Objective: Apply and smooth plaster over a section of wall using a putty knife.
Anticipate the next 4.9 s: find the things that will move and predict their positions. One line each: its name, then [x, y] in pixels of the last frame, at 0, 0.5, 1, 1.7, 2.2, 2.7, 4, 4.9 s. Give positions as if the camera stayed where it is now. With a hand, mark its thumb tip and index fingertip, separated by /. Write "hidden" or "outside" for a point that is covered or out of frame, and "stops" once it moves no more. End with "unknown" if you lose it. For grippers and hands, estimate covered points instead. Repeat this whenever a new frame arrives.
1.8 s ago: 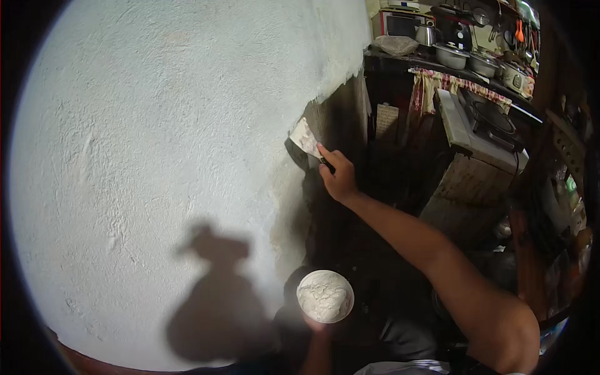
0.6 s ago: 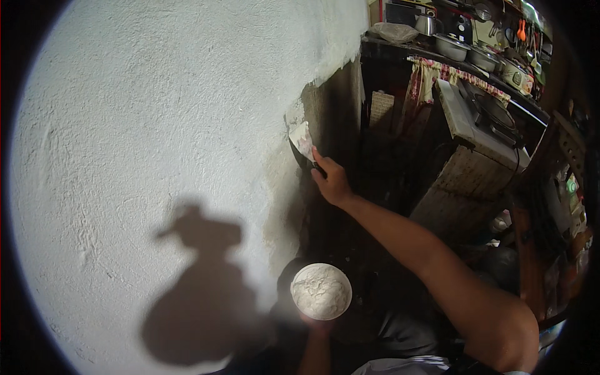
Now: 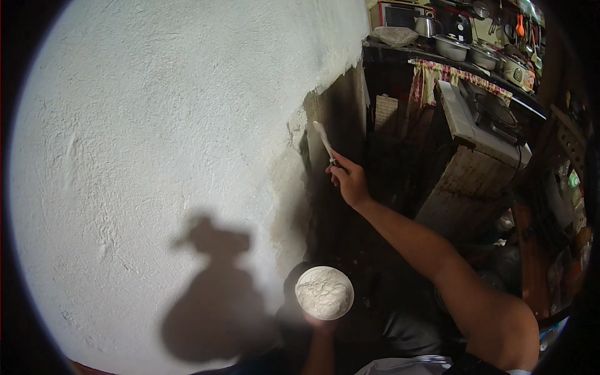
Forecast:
putty knife with black handle: [324, 142] [302, 155] [297, 151] [310, 146] [312, 148] [311, 160] [316, 149] [303, 139]
right hand: [333, 169]/[328, 154] [319, 178]/[314, 155] [308, 179]/[306, 155] [327, 170]/[325, 151] [322, 161]/[313, 174] [320, 172]/[313, 184] [331, 154]/[336, 162] [314, 151]/[315, 161]

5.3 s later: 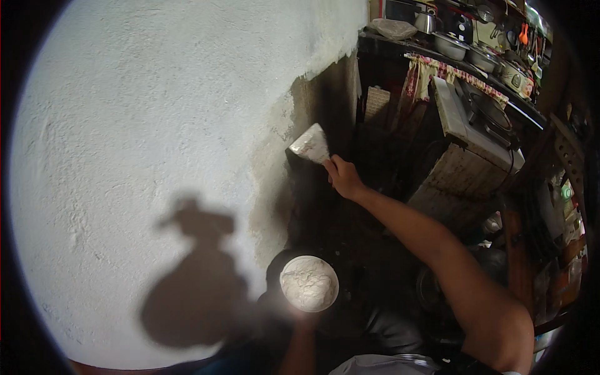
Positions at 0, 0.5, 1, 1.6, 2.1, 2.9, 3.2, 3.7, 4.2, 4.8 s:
putty knife with black handle: [314, 148] [296, 126] [301, 138] [300, 121] [312, 123] [296, 125] [291, 133] [349, 200] [352, 241] [340, 255]
right hand: [323, 161]/[330, 166] [304, 146]/[308, 139] [317, 153]/[319, 147] [313, 152]/[318, 144] [330, 147]/[334, 139] [311, 155]/[315, 145] [304, 161]/[309, 152] [360, 218]/[360, 207] [367, 258]/[367, 246] [357, 269]/[358, 256]

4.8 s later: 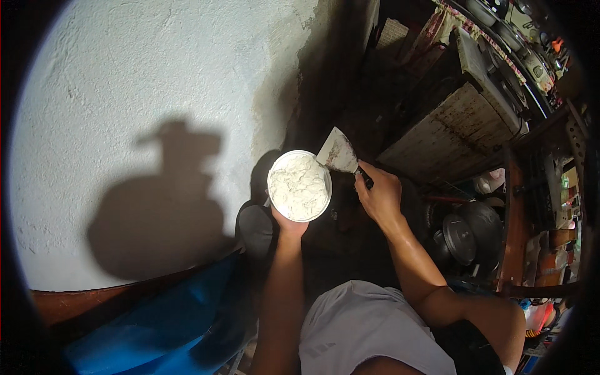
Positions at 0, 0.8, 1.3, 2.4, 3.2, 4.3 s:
putty knife with black handle: [342, 157] [338, 159] [335, 167] [335, 165] [336, 155] [296, 91]
white tub of plaster: [302, 185] [305, 186] [303, 188] [307, 192] [299, 190] [288, 199]
right hand: [358, 175]/[361, 162] [359, 178]/[360, 167] [358, 184]/[356, 174] [353, 181]/[356, 172] [352, 179]/[346, 174] [304, 109]/[308, 96]

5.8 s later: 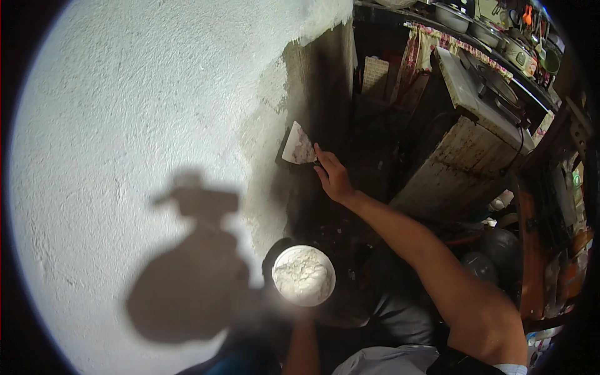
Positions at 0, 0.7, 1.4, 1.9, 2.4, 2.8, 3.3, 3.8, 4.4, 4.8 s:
putty knife with black handle: [301, 148] [298, 152] [301, 151] [281, 154] [271, 147] [291, 145] [299, 174] [282, 138] [285, 116] [304, 125]
right hand: [315, 168]/[315, 144] [312, 174]/[312, 152] [318, 168]/[314, 149] [297, 174]/[293, 154] [285, 168]/[281, 145] [310, 169]/[306, 144] [319, 190]/[312, 170] [299, 160]/[294, 137] [295, 141]/[295, 116] [321, 143]/[318, 120]

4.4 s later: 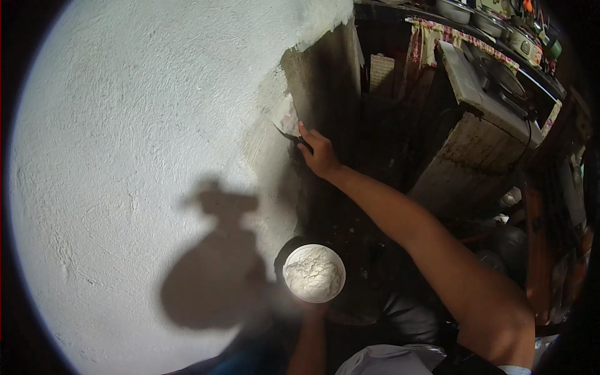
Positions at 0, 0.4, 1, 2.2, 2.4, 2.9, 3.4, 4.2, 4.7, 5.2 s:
putty knife with black handle: [290, 121] [309, 128] [329, 145] [352, 245] [354, 246] [353, 247] [353, 250] [357, 227] [353, 230] [344, 238]
right hand: [301, 144]/[299, 120] [327, 145]/[322, 123] [341, 167]/[334, 157] [364, 253]/[365, 252] [365, 255]/[365, 252] [365, 256]/[366, 252] [365, 257]/[366, 255] [372, 244]/[372, 236] [372, 240]/[374, 232] [361, 246]/[368, 243]

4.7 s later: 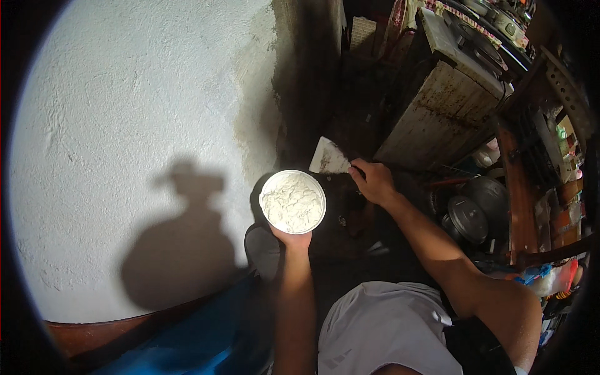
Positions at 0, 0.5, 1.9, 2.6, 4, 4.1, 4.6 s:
putty knife with black handle: [332, 159] [324, 165] [317, 183] [301, 206] [343, 171] stops
right hand: [351, 169]/[353, 163] [341, 173]/[348, 171] [337, 187]/[340, 189] [322, 212]/[327, 206] [356, 181]/[352, 186] stops

